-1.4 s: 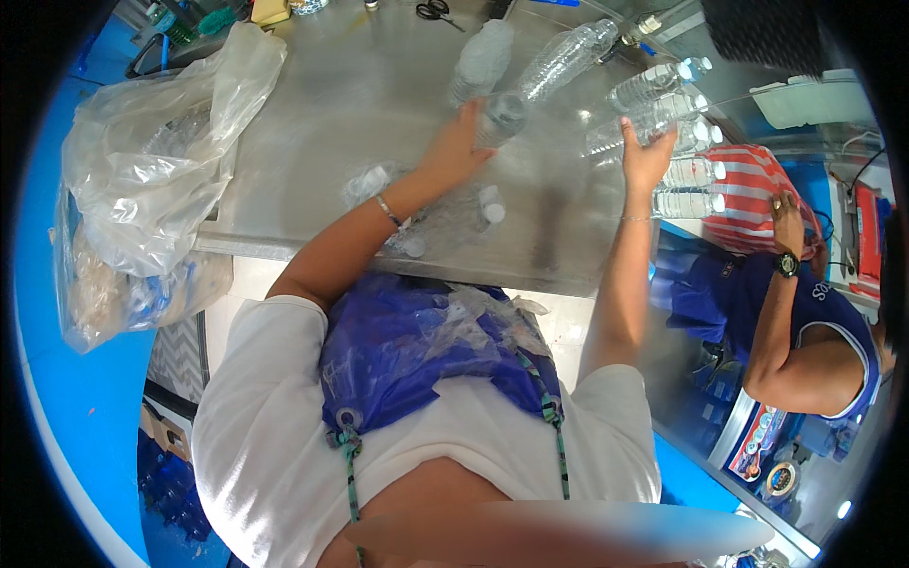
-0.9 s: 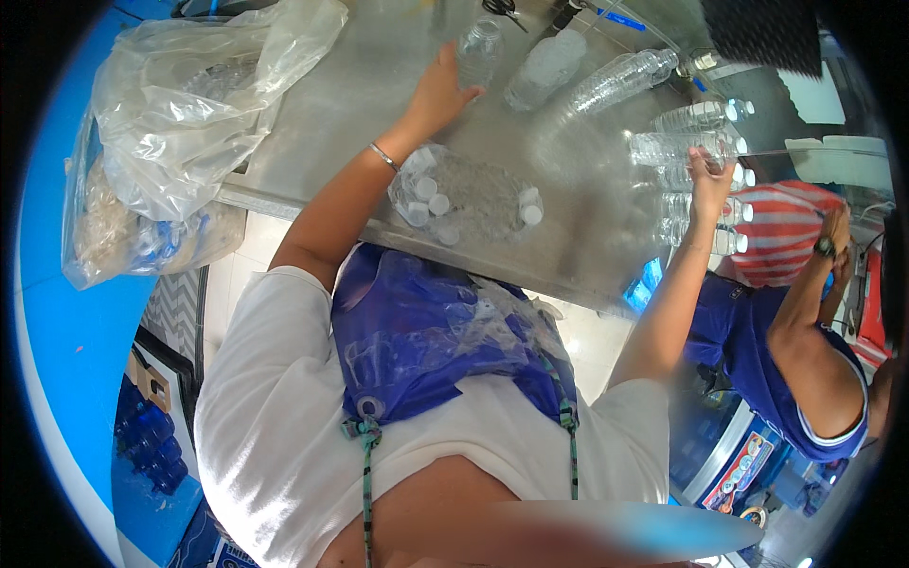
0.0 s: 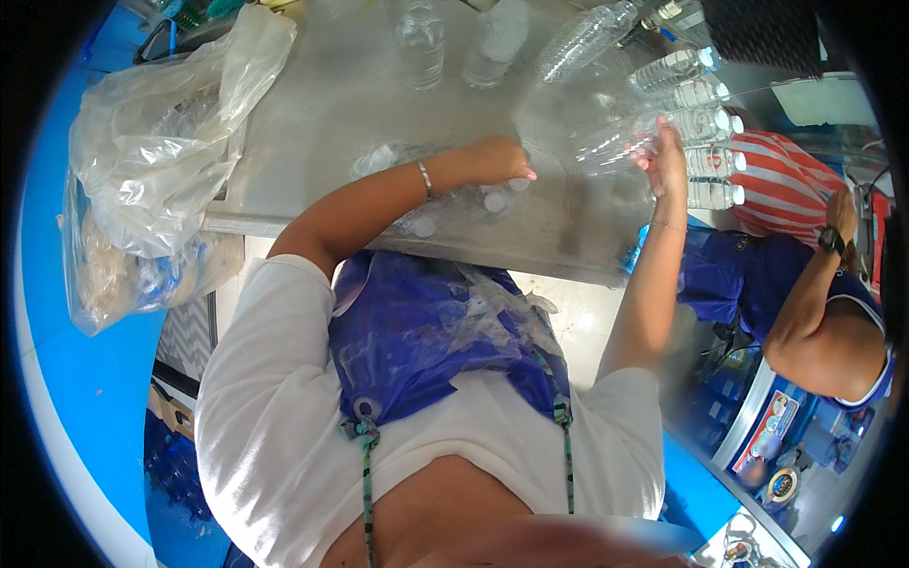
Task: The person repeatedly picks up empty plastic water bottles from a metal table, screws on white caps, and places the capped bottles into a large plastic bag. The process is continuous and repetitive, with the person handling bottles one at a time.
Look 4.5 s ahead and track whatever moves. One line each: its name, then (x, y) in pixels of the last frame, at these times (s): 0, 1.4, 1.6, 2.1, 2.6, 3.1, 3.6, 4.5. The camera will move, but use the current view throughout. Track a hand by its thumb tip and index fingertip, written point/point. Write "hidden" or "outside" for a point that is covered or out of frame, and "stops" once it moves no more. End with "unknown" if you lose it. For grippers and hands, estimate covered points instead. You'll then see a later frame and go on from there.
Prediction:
clear plastic water bottle: (422, 45) (422, 45) (422, 45) (399, 61) (365, 40) (319, 18) stops
clear plastic water bottle: (496, 43) (496, 43) (496, 43) (497, 43) (455, 55) (461, 43) (448, 64) (439, 74)
clear plastic water bottle: (622, 141) (660, 111) stops
small clear bag of white caps: (433, 192) (433, 192) (433, 192) (433, 192) (433, 192) (480, 135) (481, 129) (426, 151)
white bottle cap: (520, 182) (493, 61) (414, 8) outside outside outside stops
left hand: (536, 181)/(510, 174) (517, 86)/(531, 64) (438, 23)/outside (431, 24)/outside (413, 3)/outside (463, 76)/(432, 27) (454, 103)/(426, 53) (425, 132)/(405, 90)
right hand: (657, 120)/(659, 120) (653, 112)/(702, 118) (555, 83)/(602, 60) (481, 48)/(532, 27) (443, 120)/(466, 88) (494, 67)/(492, 57) (507, 69)/(497, 58) (523, 54)/(519, 39)

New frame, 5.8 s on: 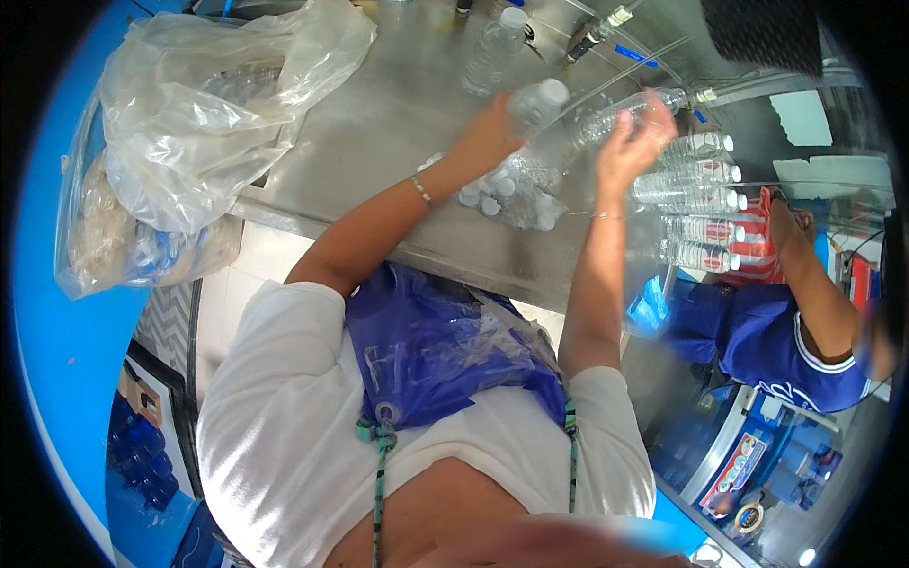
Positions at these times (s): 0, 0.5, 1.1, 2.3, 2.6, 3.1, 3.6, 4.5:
clear plastic water bottle: (533, 108) (467, 80) stops
clear plastic water bottle: (625, 116) (568, 112) stops
small clear bag of white caps: (508, 192) (508, 192) (497, 188) (495, 204) (508, 188) (497, 206) (463, 198) (484, 199)
large translucent plastic bag: (220, 102) (220, 102) (220, 102) (220, 102) (220, 102) (220, 102) (206, 113) (201, 105)
white bottle cap: (554, 92) (483, 49) stops
left hand: (525, 141)/(505, 90) (469, 121)/(439, 83) (457, 168)/(459, 139) (462, 185)/(457, 153) (480, 176)/(480, 142) (465, 183)/(470, 139) (225, 88)/(223, 79) (203, 142)/(213, 112)
right hand: (608, 105)/(636, 95) (569, 103)/(604, 86) (593, 92)/(608, 78) (542, 171)/(564, 150) (540, 220)/(541, 215) (538, 202)/(538, 181) (462, 167)/(460, 144) (233, 131)/(240, 103)

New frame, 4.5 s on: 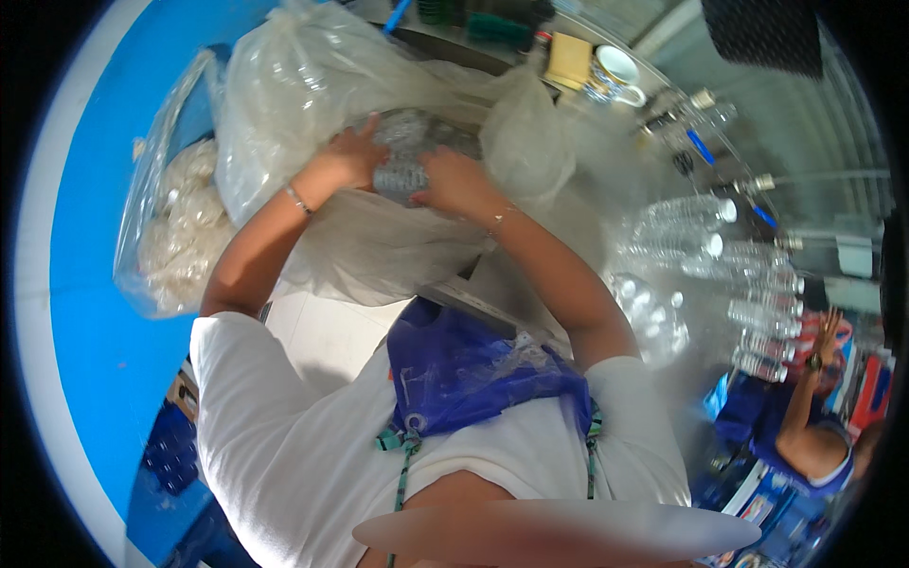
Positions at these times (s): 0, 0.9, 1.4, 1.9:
clear plastic water bottle: (402, 173) (750, 317) (752, 277) (779, 316)
bunch of empty clear bottles: hidden (397, 144) (385, 141) (607, 157)
large translucent plastic bag: (376, 149) (372, 148) (374, 152) (398, 163)
left hand: (371, 192)/(381, 157) (329, 171)/(328, 161) (353, 178)/(335, 163) (586, 226)/(572, 176)
right hand: (421, 196)/(426, 162) (712, 309)/(727, 315) (724, 276)/(741, 290) (710, 269)/(728, 261)

